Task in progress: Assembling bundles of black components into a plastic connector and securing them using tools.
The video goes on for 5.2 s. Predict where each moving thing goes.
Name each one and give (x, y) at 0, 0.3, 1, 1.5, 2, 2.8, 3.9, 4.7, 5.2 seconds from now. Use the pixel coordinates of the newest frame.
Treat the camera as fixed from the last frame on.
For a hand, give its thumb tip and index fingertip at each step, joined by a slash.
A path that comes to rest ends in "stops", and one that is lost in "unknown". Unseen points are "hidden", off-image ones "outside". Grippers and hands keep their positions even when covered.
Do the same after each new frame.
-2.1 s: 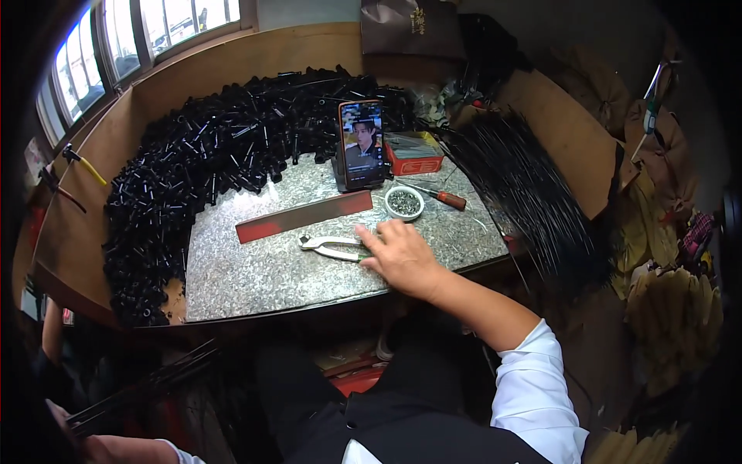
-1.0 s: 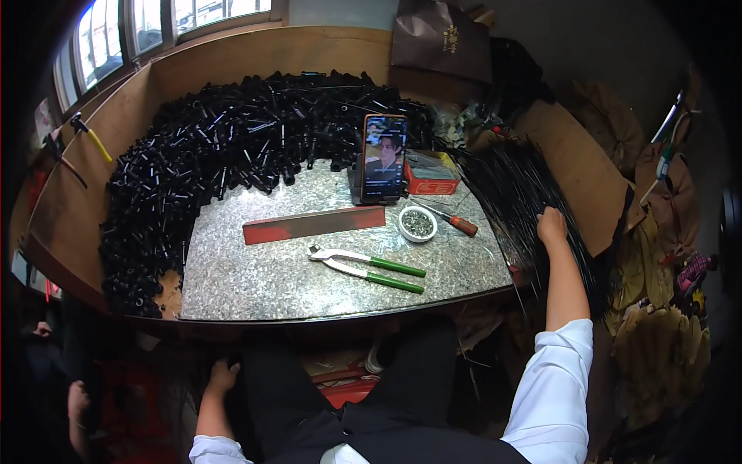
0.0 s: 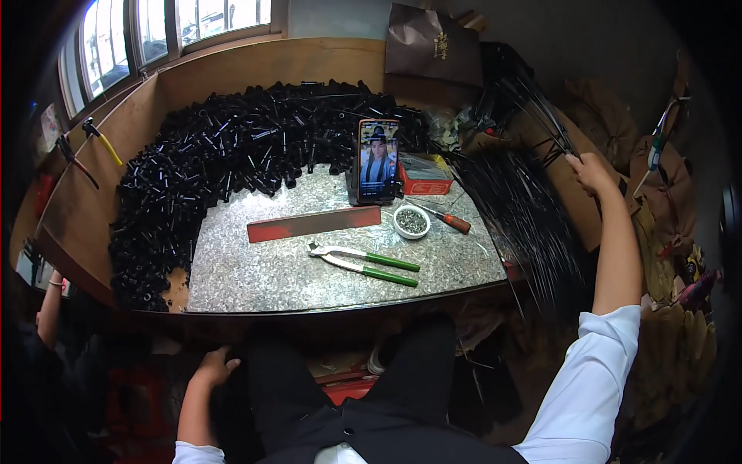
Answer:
bundle of black umbrella ribs: (554, 130) (506, 99) (292, 173) (271, 177) (262, 202) (256, 184) (261, 198) (302, 276) (303, 270)
left hand: (238, 363)/(227, 347) (263, 356)/(255, 336) (257, 316)/(254, 297) (253, 314)/(249, 299) (234, 276)/(215, 234) (271, 295)/(173, 228) (276, 184)/(282, 170) (316, 330)/(320, 285) (323, 323)/(321, 276)
right hand: (565, 154)/(575, 171) (524, 129)/(539, 150) (352, 190)/(370, 215) (332, 178)/(346, 191) (323, 207)/(336, 212) (304, 231)/(320, 222) (322, 325)/(325, 334) (342, 349)/(333, 338) (390, 274)/(389, 251)

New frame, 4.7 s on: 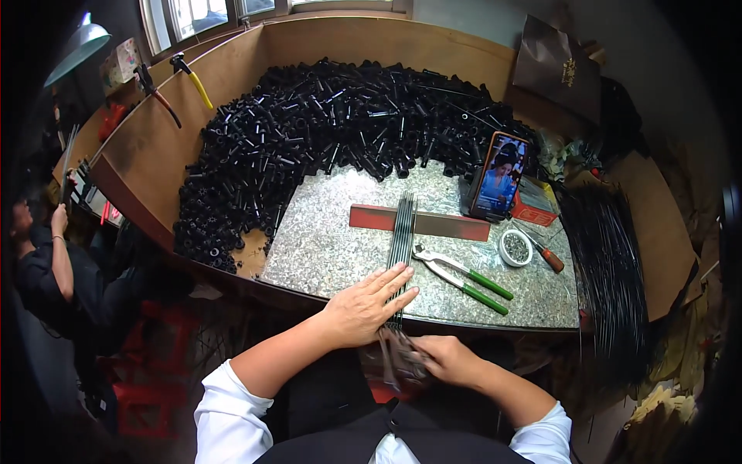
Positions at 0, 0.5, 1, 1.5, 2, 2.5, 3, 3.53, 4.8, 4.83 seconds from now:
bundle of black umbrella ribs: (398, 273) (402, 268) (399, 258) (402, 260) (403, 255) stops
green-handled pliers: (460, 276) (462, 276) (501, 264) stops
thin metal wire: hidden hidden hidden hidden hidden (556, 172) (424, 200) stops
left hand: (397, 331)/(416, 288) (406, 326)/(420, 279) (410, 325)/(414, 270) stops
right hand: (414, 355)/(408, 342) (485, 295)/(491, 272) (545, 237)/(548, 229) (539, 205)/(539, 198) (545, 202)/(549, 198) (561, 172)/(563, 173) (444, 213)/(437, 205) (446, 211)/(435, 201) stops

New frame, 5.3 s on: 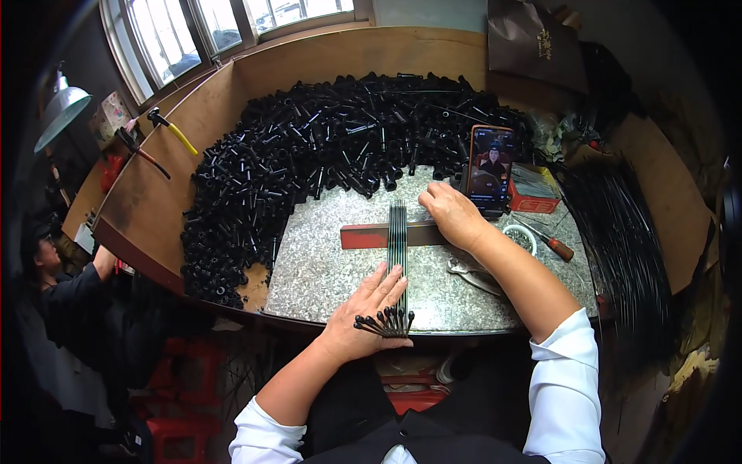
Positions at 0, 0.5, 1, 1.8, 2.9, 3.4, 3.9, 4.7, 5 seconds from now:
right hand: (432, 207)/(428, 204) (423, 208)/(418, 202) (548, 177)/(548, 171) (552, 161)/(551, 157) (433, 210)/(421, 199) (427, 207)/(413, 197) (423, 207)/(408, 196) (546, 171)/(545, 163) (546, 193)/(546, 189)

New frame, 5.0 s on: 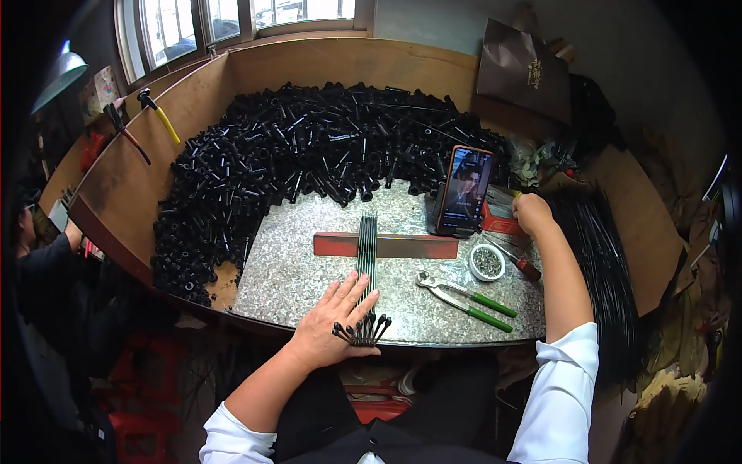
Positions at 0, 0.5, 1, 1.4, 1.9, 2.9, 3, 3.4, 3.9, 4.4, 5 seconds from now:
bundle of black umbrella ribs: hidden (367, 280) (361, 313) (360, 321) (363, 322) (366, 329) (365, 330) (363, 329) (372, 338) (387, 336) (341, 313)
thin metal wire: hidden hidden (439, 293) (413, 318) (416, 317) (423, 324) (421, 325) (398, 341) (340, 346) (366, 372) (388, 391)
right hand: (518, 215)/(518, 212) (535, 207)/(532, 205) (483, 317)/(457, 292) (461, 329)/(436, 317) (467, 327)/(443, 315) (472, 327)/(455, 314) (474, 325)/(461, 316) (475, 343)/(451, 332) (401, 374)/(379, 343) (414, 346)/(413, 336) (503, 242)/(524, 204)

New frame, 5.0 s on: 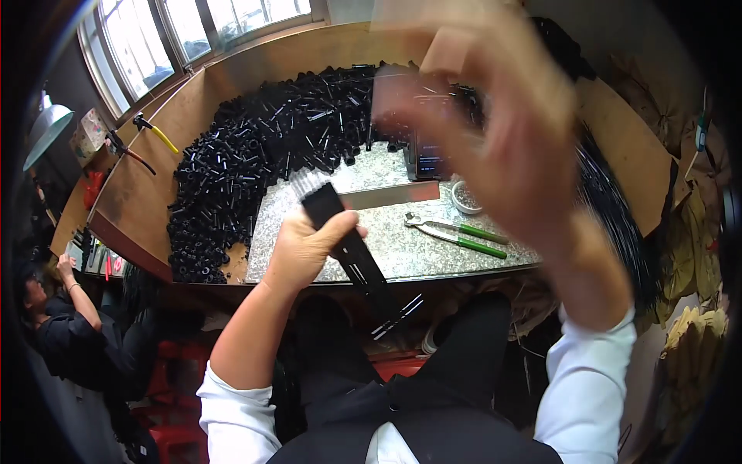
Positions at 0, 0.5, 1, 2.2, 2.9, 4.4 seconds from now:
bundle of black umbrella ribs: (345, 244) (363, 281) (492, 232) hidden (402, 299) (395, 309)
thin metal wire: (398, 317) (467, 300) hidden hidden (402, 261) (383, 278)
left hand: (358, 213)/(361, 222) (335, 260)/(350, 262) (386, 327)/(411, 327) (412, 276)/(421, 240) (375, 268)/(378, 254) (257, 182)/(251, 179)
right hand: (431, 118)/(429, 82) (422, 271)/(391, 270) (450, 246)/(448, 259) (421, 301)/(381, 309) (396, 293)/(392, 293) (388, 296)/(386, 306)

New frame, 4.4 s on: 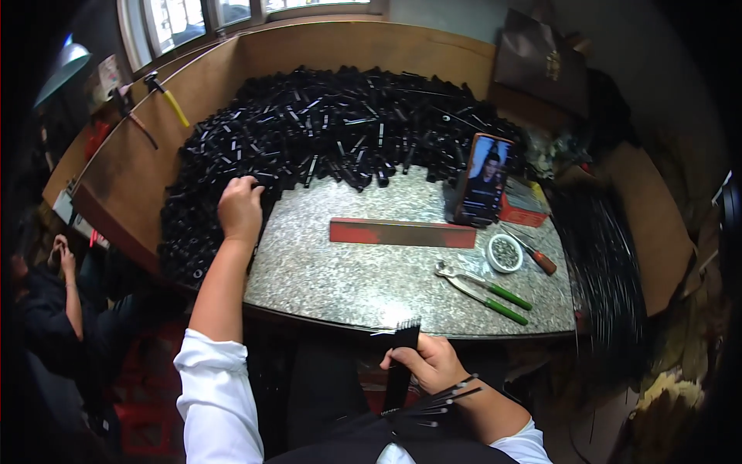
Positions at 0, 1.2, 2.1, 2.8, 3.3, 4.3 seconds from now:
black plastic connector: hidden (388, 295) (392, 297) (395, 302) (396, 303) (387, 311)
thin metal wire: (392, 331) (409, 311) (402, 312) (397, 315) (395, 316) (381, 324)
left hand: (260, 188)/(255, 183) (381, 293)/(391, 273) (385, 296)/(395, 275) (385, 304)/(397, 285) (382, 321)/(394, 302) (383, 329)/(393, 309)
right hand: (396, 352)/(391, 359) (405, 333)/(394, 343) (402, 337)/(392, 345) (398, 338)/(391, 342) (398, 342)/(390, 341) (389, 353)/(385, 343)

